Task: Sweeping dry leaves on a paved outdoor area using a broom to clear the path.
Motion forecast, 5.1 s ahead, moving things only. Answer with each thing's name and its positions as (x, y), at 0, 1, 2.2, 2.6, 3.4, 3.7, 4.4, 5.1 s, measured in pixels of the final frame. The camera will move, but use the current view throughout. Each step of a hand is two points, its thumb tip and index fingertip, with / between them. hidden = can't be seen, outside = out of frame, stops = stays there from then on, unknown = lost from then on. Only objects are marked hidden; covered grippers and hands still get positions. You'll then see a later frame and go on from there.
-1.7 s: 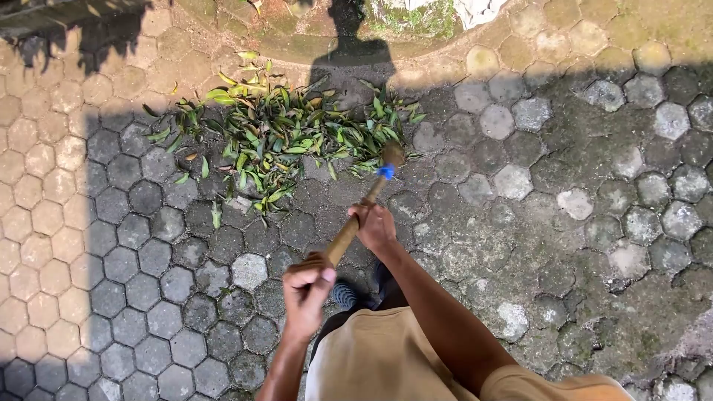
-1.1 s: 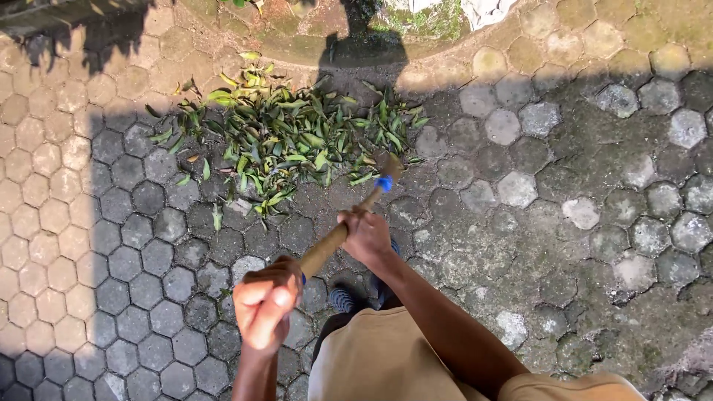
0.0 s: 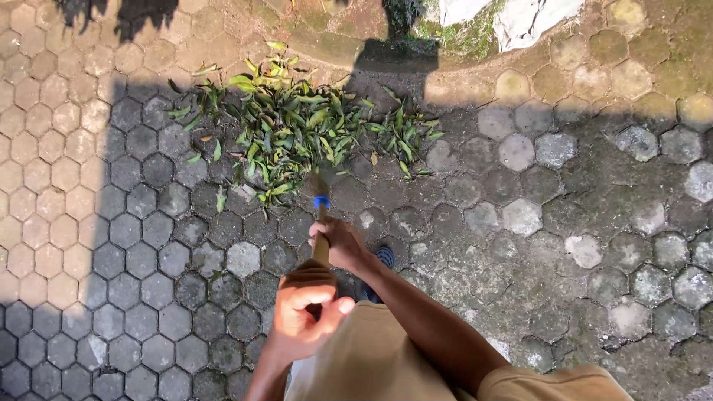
wooden-handled broom with blue collar: (321, 228) (369, 177) (310, 114) (414, 137) (370, 103) (363, 131) (341, 169) (201, 200)
pile of green and yellow leaves: (292, 131) (264, 109) (235, 49) (277, 123) stops
left hand: (351, 293)/(311, 312) (388, 220)/(357, 236) (343, 148)/(304, 175) (366, 130)/(351, 164) (288, 89)/(288, 144) (347, 127)/(336, 165) (247, 143)/(254, 183) (22, 206)/(39, 248)
right hand: (309, 238)/(314, 239) (360, 191)/(363, 180) (317, 153)/(312, 143) (414, 156)/(414, 154) (360, 134)/(358, 134) (364, 153)/(357, 153) (344, 187)/(353, 191) (244, 208)/(249, 206)

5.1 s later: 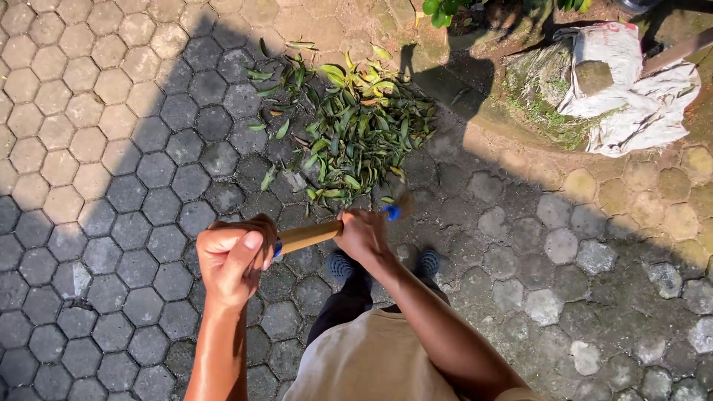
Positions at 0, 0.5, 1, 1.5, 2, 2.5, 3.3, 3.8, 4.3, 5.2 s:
wooden-handled broom with blue collar: (340, 227) (303, 200) (338, 299) (306, 299) (310, 298) (277, 285) (208, 242) (246, 246) (287, 223) (236, 202)
pile of green and yellow leaves: (351, 128) (322, 140) (337, 232) (295, 250) (346, 112) stops
left hand: (264, 231)/(252, 275) (302, 288)/(262, 326) (271, 333)/(252, 371) outside (245, 354)/(215, 360) (111, 342)/(135, 350) (36, 254)/(28, 288) (187, 223)/(165, 260) (215, 222)/(189, 247) (170, 202)/(122, 206)
right hand: (337, 226)/(340, 224) (295, 203)/(303, 197) (336, 269)/(341, 277) (307, 273)/(305, 269) (319, 281)/(317, 276) (292, 256)/(292, 262) (229, 234)/(228, 232) (236, 259)/(238, 263) (266, 259)/(270, 248) (255, 208)/(260, 208)

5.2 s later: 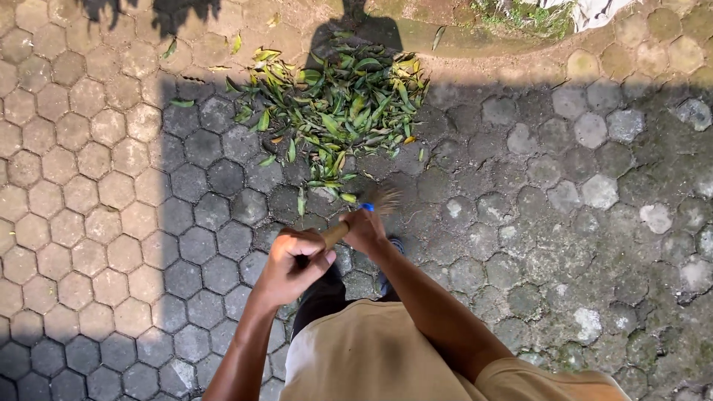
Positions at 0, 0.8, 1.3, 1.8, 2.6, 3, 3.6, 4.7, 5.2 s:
wooden-handled broom with blue collar: (344, 227) (272, 221) (218, 214) (240, 188) (452, 172) (398, 137) (423, 130) (435, 133) (466, 98)
pile of green and yellow leaves: (340, 106) (340, 106) (340, 106) (277, 108) (321, 66) (356, 39) outside (328, 41) (329, 51)
left hand: (337, 249)/(300, 273) (210, 230)/(183, 252) (15, 279)/(4, 276) (157, 299)/(122, 313) (439, 199)/(409, 201) (438, 177)/(409, 190) (394, 93)/(387, 122) (411, 86)/(393, 119) (531, 123)/(475, 132)
right hand: (339, 228)/(342, 225) (287, 223)/(293, 221) (235, 219)/(242, 213) (251, 194)/(252, 174) (447, 187)/(447, 171) (387, 141)/(383, 146) (413, 145)/(418, 152) (422, 152)/(424, 159) (435, 129)/(435, 114)

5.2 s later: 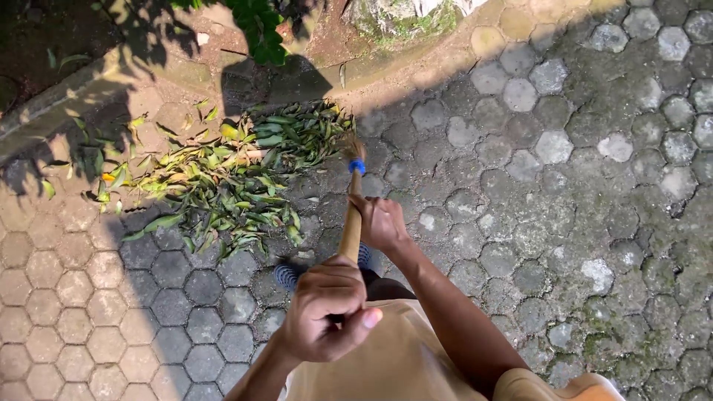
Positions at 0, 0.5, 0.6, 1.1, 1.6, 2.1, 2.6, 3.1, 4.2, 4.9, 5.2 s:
wooden-handled broom with blue collar: (354, 207) (405, 206) (387, 205) (372, 184) (378, 139) (338, 161) (364, 109) (357, 120) (453, 69) (356, 101) (393, 81)
pile of green and yellow leaves: (228, 173) (228, 173) (228, 173) (228, 173) (228, 173) (172, 185) (157, 173) (217, 125) (259, 109) (218, 138) (225, 136)
left hand: (380, 309)/(339, 323) (434, 257)/(406, 277) (448, 278)/(407, 298) (388, 243)/(361, 268) (416, 240)/(402, 244) (451, 193)/(442, 194) (430, 195)/(418, 188) (484, 131)/(453, 162) (565, 54)/(554, 79) (487, 94)/(458, 123) (495, 127)/(472, 161)
right hand: (355, 211)/(350, 195) (395, 205)/(398, 200) (382, 212)/(377, 197) (362, 188)/(365, 177) (379, 144)/(378, 134) (340, 166)/(332, 161) (369, 119)/(371, 107) (355, 148)/(350, 139) (445, 95)/(443, 88) (354, 113)/(345, 111) (391, 102)/(388, 94)

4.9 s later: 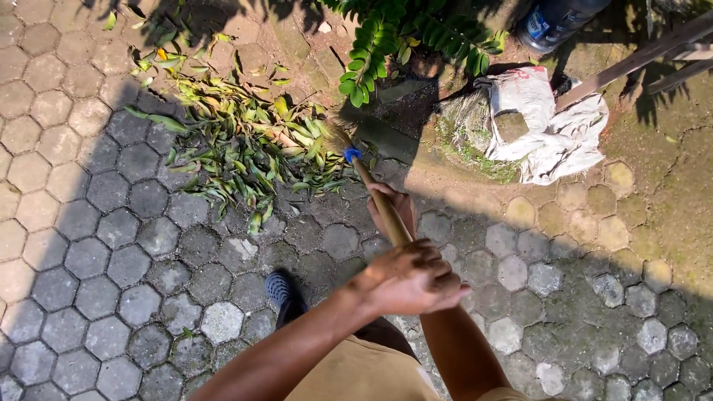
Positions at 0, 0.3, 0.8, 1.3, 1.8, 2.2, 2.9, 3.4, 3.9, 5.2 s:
wooden-handled broom with blue collar: (377, 195) (415, 206) (386, 218) (360, 213) (272, 198) (354, 227) (271, 132) (320, 160) (301, 121) (239, 159)
pile of green and yellow leaves: (245, 139) (250, 144) (250, 144) (250, 144) (176, 148) (148, 137) (182, 81) (189, 69) (177, 85) (184, 117)
left hand: (463, 293)/(426, 292) (450, 321)/(412, 330) (436, 317)/(398, 325) (369, 231)/(343, 257) (272, 272)/(230, 304) (314, 243)/(297, 260) (277, 178)/(240, 204) (290, 158)/(272, 186) (360, 175)/(340, 189) (234, 202)/(212, 206)
right hand: (373, 195)/(368, 187) (405, 212)/(408, 204) (380, 222)/(375, 212) (361, 210)/(356, 206) (278, 198)/(279, 182) (362, 236)/(363, 225) (277, 153)/(279, 150) (330, 175)/(332, 173) (304, 139)/(302, 127) (268, 181)/(270, 171)

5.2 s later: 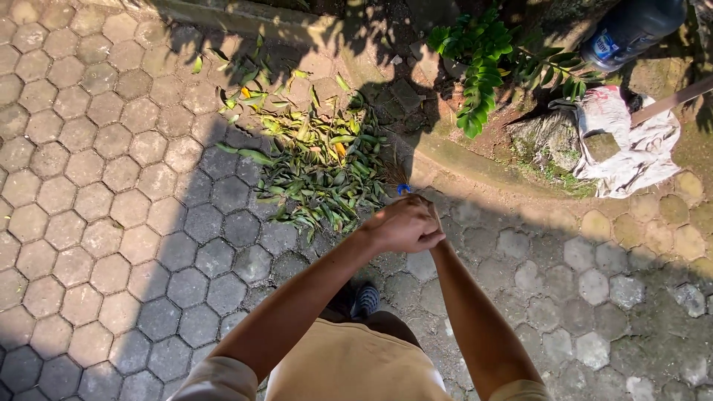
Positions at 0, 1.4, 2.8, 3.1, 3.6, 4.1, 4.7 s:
wooden-handled broom with blue collar: (407, 194) (289, 216) (241, 272) (220, 290) (130, 179) (153, 202) (219, 235)
pile of green and yellow leaves: (317, 162) (317, 162) (261, 201) (218, 200) (187, 120) (226, 124) (226, 124)
left hand: (440, 238)/(416, 241) (230, 176)/(222, 197) (157, 357)/(116, 378) (151, 267)/(123, 300) (28, 239)/outside (48, 183)/(20, 196) (117, 174)/(98, 194)
right hand: (415, 210)/(414, 200) (291, 211)/(297, 219) (247, 255)/(247, 248) (232, 266)/(241, 287) (149, 184)/(148, 180) (167, 205)/(167, 209) (233, 232)/(230, 238)

